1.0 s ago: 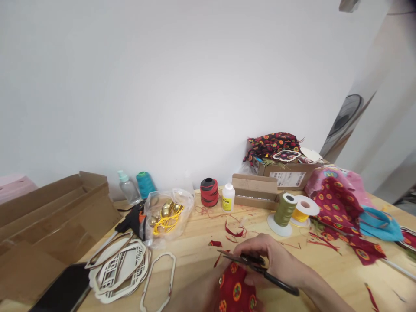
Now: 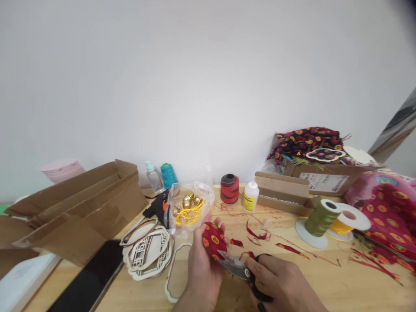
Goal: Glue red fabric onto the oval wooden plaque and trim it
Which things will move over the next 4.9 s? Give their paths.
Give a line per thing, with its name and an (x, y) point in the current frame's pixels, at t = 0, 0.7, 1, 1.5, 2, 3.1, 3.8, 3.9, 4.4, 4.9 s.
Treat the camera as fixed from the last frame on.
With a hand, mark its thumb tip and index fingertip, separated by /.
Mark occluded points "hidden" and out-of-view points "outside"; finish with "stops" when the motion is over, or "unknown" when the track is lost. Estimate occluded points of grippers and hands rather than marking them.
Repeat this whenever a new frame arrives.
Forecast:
oval plaque covered in red patterned fabric: (214, 242) (214, 242) (214, 242) (214, 242) (216, 245) (238, 245) (244, 258) (243, 259) (246, 274) (232, 255)
black-handled scissors: (249, 275) (248, 280) (249, 279) (249, 279) (250, 277) (268, 254) (281, 249) (280, 251) (286, 241) (275, 246)
left hand: (209, 223)/(211, 213) (208, 222)/(208, 211) (209, 222)/(209, 212) (210, 223)/(211, 213) (211, 225)/(212, 215) (231, 227)/(215, 207) (246, 246)/(248, 245) (241, 244)/(246, 245) (263, 264)/(258, 260) (240, 230)/(242, 232)
right hand: (254, 278)/(242, 265) (253, 284)/(245, 282) (255, 280)/(245, 277) (257, 280)/(246, 280) (265, 285)/(244, 265) (258, 260)/(253, 248) (267, 257)/(262, 237) (267, 261)/(261, 239) (279, 249)/(264, 228) (265, 250)/(259, 233)

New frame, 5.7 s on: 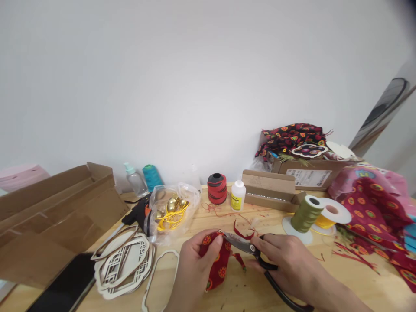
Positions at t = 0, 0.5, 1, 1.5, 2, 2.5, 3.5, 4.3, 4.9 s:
oval plaque covered in red patterned fabric: (216, 259) (215, 255) (216, 253) (212, 247) (211, 248) (216, 256) (217, 264) (219, 271) (218, 272)
black-handled scissors: (258, 254) (256, 255) (255, 255) (253, 257) (255, 257) (255, 255) (265, 249) (254, 251) (253, 251)
right hand: (253, 256)/(249, 249) (251, 257)/(252, 256) (249, 258)/(253, 260) (250, 261)/(252, 263) (251, 258)/(255, 265) (251, 272)/(255, 263) (280, 277)/(246, 232) (258, 250)/(246, 239) (263, 253)/(246, 239)

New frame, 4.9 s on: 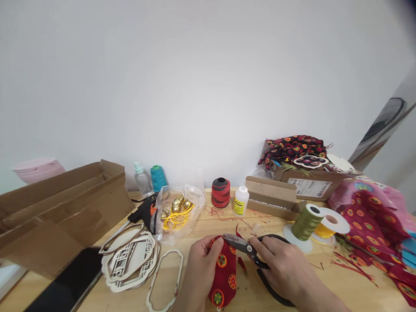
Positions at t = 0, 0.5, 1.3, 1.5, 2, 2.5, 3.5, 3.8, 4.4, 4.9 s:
oval plaque covered in red patterned fabric: (222, 271) (222, 271) (222, 258) (218, 252) (217, 249) (218, 249) (224, 261) (222, 262) (223, 263) (224, 266)
black-handled scissors: (255, 254) (266, 246) (258, 259) (257, 260) (256, 262) (258, 263) (258, 261) (259, 258) (274, 251) (260, 260)
right hand: (265, 256)/(249, 242) (254, 242)/(253, 240) (255, 258)/(250, 245) (254, 258)/(249, 248) (254, 262)/(248, 251) (257, 262)/(250, 255) (256, 263)/(251, 254) (256, 282)/(251, 255) (275, 265)/(254, 248) (256, 257)/(253, 248)

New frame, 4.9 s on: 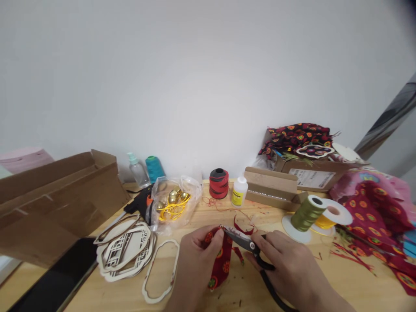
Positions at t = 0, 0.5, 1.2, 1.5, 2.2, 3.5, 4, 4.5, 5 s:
oval plaque covered in red patterned fabric: (220, 257) (219, 255) (216, 245) (215, 244) (217, 253) (237, 276) (224, 260) (218, 247) (214, 239)
black-handled scissors: (257, 251) (256, 251) (253, 253) (253, 253) (267, 248) (279, 236) (267, 233) (255, 248) (251, 252)
left hand: (223, 230)/(228, 235) (221, 229)/(227, 233) (220, 229)/(226, 236) (220, 228)/(226, 240) (220, 226)/(225, 230) (245, 246)/(249, 255) (230, 230)/(234, 236) (221, 228)/(228, 229) (221, 229)/(226, 226)
right hand: (253, 249)/(250, 240) (254, 250)/(248, 239) (254, 251)/(247, 246) (264, 257)/(248, 247) (254, 246)/(250, 244) (264, 226)/(258, 216) (265, 244)/(254, 217) (251, 250)/(247, 233) (248, 254)/(243, 242)

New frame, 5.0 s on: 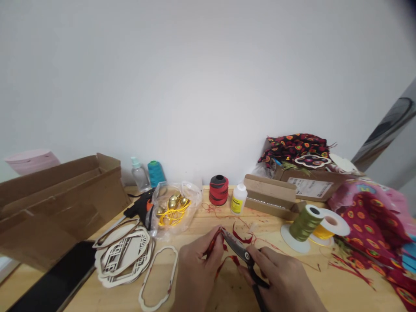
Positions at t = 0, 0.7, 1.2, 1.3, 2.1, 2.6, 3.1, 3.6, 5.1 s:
oval plaque covered in red patterned fabric: (213, 246) (215, 245) (220, 252) (221, 254) (222, 259) (221, 264) (220, 266) (220, 268) (224, 246)
black-handled scissors: (250, 261) (250, 260) (266, 255) (277, 250) (269, 251) (261, 258) (262, 260) (263, 261) (277, 251)
left hand: (220, 236)/(226, 233) (222, 236)/(225, 226) (224, 234)/(228, 230) (223, 232)/(228, 231) (227, 233)/(228, 234) (229, 238)/(230, 240) (230, 241)/(232, 244) (229, 244)/(233, 248) (231, 249)/(236, 243)
right hand: (246, 263)/(242, 250) (248, 264)/(244, 256) (258, 251)/(255, 245) (262, 244)/(261, 239) (259, 252)/(251, 240) (259, 258)/(251, 249) (261, 260)/(255, 254) (263, 260)/(258, 260) (262, 243)/(257, 231)

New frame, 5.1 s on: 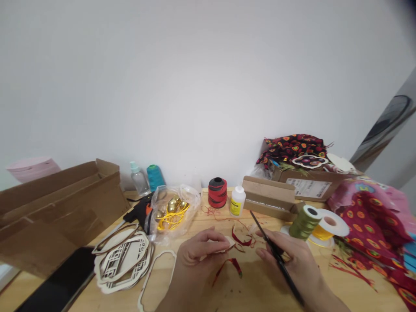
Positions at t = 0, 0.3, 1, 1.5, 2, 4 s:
oval plaque covered in red patterned fabric: (222, 250) (221, 248) (222, 247) (233, 257) (240, 261) (208, 261)
black-handled scissors: (275, 253) (278, 246) (265, 254) (265, 264) (270, 256) (302, 299)
left hand: (229, 252)/(234, 246) (226, 245)/(229, 241) (211, 230)/(211, 217) (220, 235)/(221, 220) (222, 242)/(229, 219) (198, 228)/(214, 220)
right hand: (260, 245)/(255, 233) (265, 245)/(257, 230) (251, 255)/(247, 234) (248, 259)/(243, 244) (255, 258)/(249, 239) outside/(293, 276)

